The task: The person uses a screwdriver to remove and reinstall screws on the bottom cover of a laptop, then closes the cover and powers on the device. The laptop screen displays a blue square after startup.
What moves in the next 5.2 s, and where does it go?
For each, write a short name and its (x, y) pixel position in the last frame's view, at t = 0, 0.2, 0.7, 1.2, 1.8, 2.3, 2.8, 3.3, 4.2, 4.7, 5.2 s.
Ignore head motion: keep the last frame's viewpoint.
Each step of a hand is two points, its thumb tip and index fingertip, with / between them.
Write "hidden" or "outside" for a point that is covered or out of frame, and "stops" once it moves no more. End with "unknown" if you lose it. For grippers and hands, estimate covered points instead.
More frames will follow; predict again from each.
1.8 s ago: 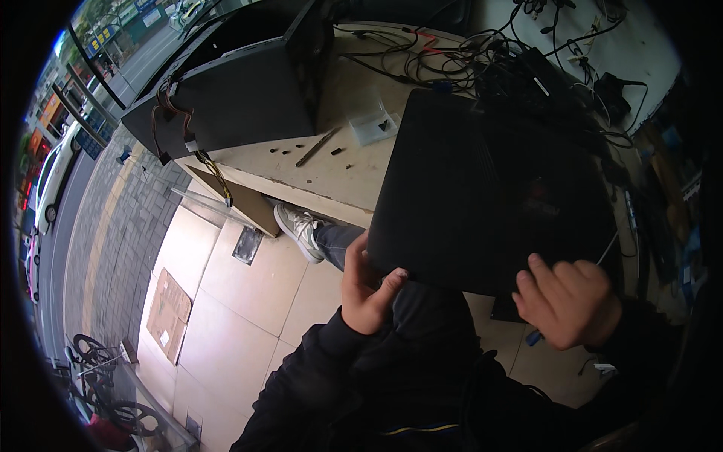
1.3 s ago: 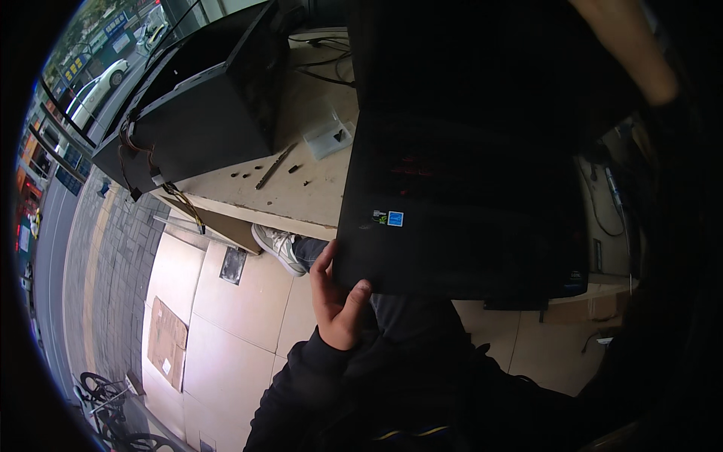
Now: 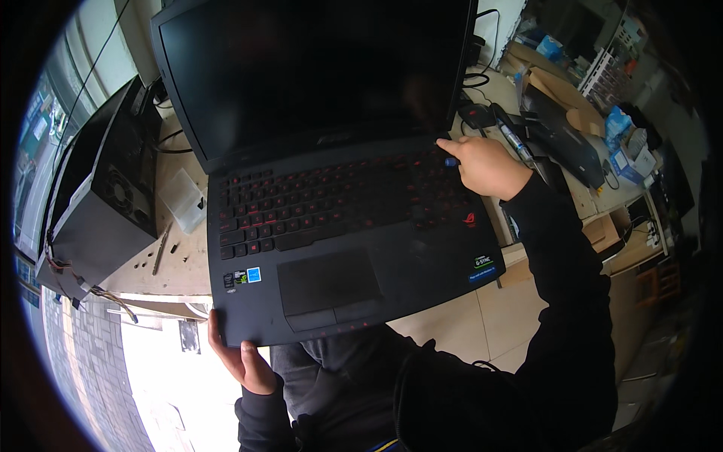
black ASUS gaming laptop: (339, 192) (336, 195) (338, 184) (338, 177) (340, 180) (333, 181) (335, 194) stops
long screwdriver with black and blue handle: (454, 163) (544, 150) (558, 219) (563, 239) (564, 327) (557, 322) (542, 230) (540, 209) (532, 207) (527, 229) (530, 226)
left hand: (241, 343)/(209, 309) (242, 340)/(209, 306) (233, 323)/(203, 293) (225, 308)/(202, 282) (239, 305)/(212, 279) (249, 315)/(216, 288) (189, 322)/(186, 304) (177, 265)/(184, 258) stops
right hand: (469, 158)/(447, 137) (526, 126)/(513, 107) (571, 220)/(563, 214) (578, 261)/(575, 253) (606, 315)/(589, 320) (579, 281)/(565, 288) (528, 221)/(525, 223) (530, 204)/(522, 212) (519, 201)/(517, 212) stops

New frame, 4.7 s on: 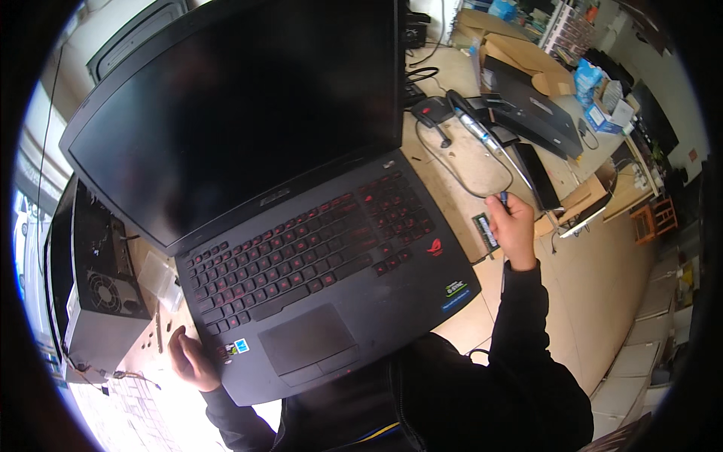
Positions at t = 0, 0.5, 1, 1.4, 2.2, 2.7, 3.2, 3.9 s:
black ASUS gaming laptop: (299, 237) (299, 237) (297, 239) (308, 225) (303, 224) (303, 224) (299, 228) (295, 222)
long screwdriver with black and blue handle: (504, 226) (506, 222) (506, 218) (507, 222) (455, 128) (454, 167) (455, 175) (448, 177)
black laptop power plug with cable: (445, 141) (445, 141) (445, 141) (445, 141) (444, 142) (424, 147) (427, 150) (419, 154)
left hand: (177, 337)/(179, 326) (181, 338)/(183, 328) (220, 377)/(201, 341) (222, 353)/(212, 327) (224, 348)/(221, 332) (221, 348)/(219, 334) (212, 352)/(212, 338) (222, 349)/(218, 335)
right hand: (489, 197)/(487, 207) (490, 197)/(489, 206) (491, 196)/(490, 206) (492, 197)/(491, 205) (431, 124)/(439, 127) (420, 128)/(419, 134) (422, 134)/(417, 137) (418, 138)/(417, 140)

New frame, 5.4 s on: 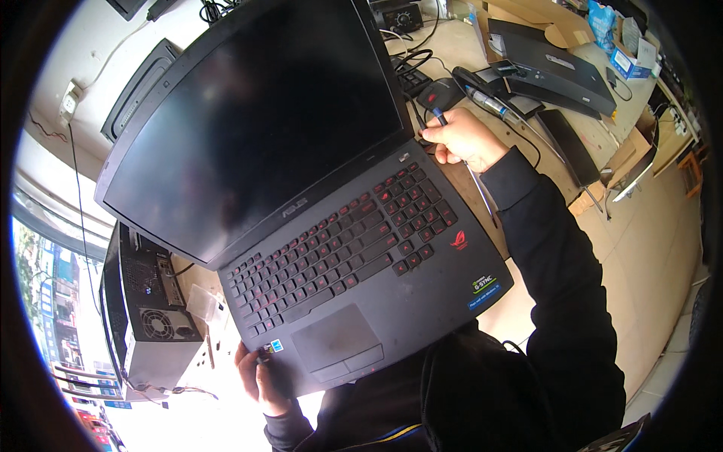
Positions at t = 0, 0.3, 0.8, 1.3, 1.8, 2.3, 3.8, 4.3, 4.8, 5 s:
long screwdriver with black and blue handle: (469, 165) (472, 159) (464, 179) (485, 156) (473, 124) (418, 118) hidden hidden (396, 117) (410, 123)
left hand: (261, 369)/(258, 354) (257, 368)/(259, 355) (260, 371)/(260, 359) (261, 368)/(264, 358) (273, 355)/(270, 344) (262, 344)/(260, 334) (262, 343)/(261, 333) (259, 347)/(256, 336) (249, 359)/(249, 348) (248, 359)/(250, 348)
right hand: (424, 133)/(428, 134) (430, 118)/(433, 127) (418, 158)/(418, 164) (459, 97)/(446, 115) (480, 72)/(473, 90) (430, 93)/(428, 100) (429, 96)/(421, 94) (425, 108)/(417, 110) (444, 70)/(436, 87) (447, 69)/(444, 87)

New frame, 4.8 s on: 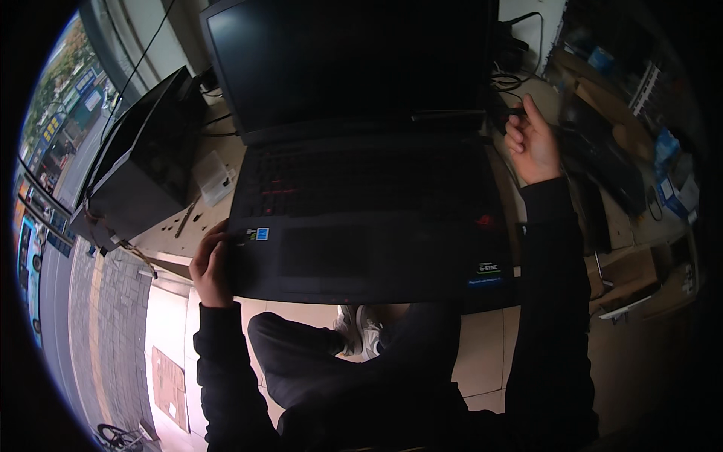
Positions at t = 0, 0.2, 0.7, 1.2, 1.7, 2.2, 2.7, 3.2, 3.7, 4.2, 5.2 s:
long screwdriver with black and blue handle: (474, 113) (482, 125) (478, 126) (478, 125) (477, 125) (520, 157) (515, 182) (520, 183) (517, 186) (509, 190) (510, 190)
right hand: (528, 97)/(516, 107) (530, 99)/(521, 113) (520, 104)/(515, 114) (519, 104)/(513, 113) (522, 103)/(514, 113) (516, 107)/(511, 123) (502, 128)/(499, 139) (503, 129)/(502, 140) (487, 133)/(491, 140) (474, 144)/(469, 144) (477, 143)/(470, 142)

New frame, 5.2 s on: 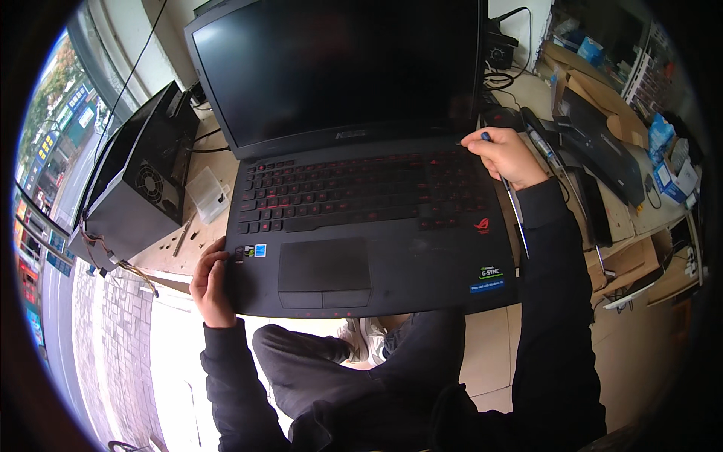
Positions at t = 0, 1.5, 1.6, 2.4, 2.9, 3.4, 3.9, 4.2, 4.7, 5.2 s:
long screwdriver with black and blue handle: (508, 190) (504, 187) (506, 185) (473, 159) (469, 152) (471, 152) (464, 140) (462, 133) (456, 129) (452, 129)
right hand: (472, 145)/(465, 144) (481, 149)/(469, 143) (483, 147)/(471, 144) (503, 105)/(496, 124) (505, 106)/(497, 124) (505, 105)/(497, 125) (506, 106)/(496, 122) stops

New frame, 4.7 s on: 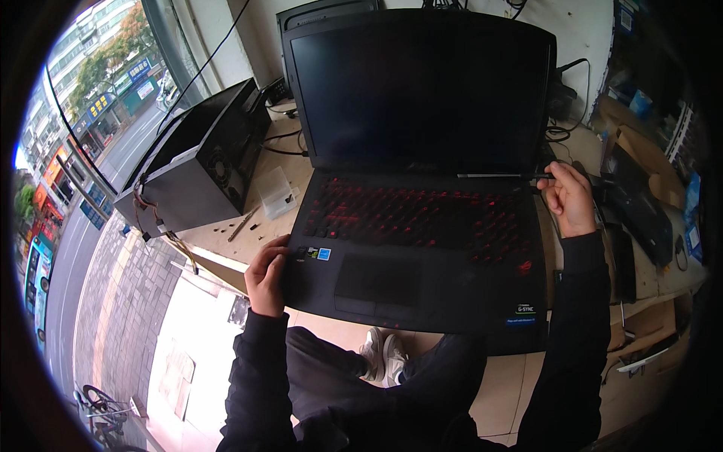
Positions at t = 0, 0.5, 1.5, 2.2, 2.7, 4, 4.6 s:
left hand: (280, 258)/(288, 252) (283, 256)/(291, 250) (288, 256)/(296, 248) (263, 239)/(259, 228) (263, 230)/(263, 232) (268, 207)/(268, 208) (270, 207)/(270, 205)

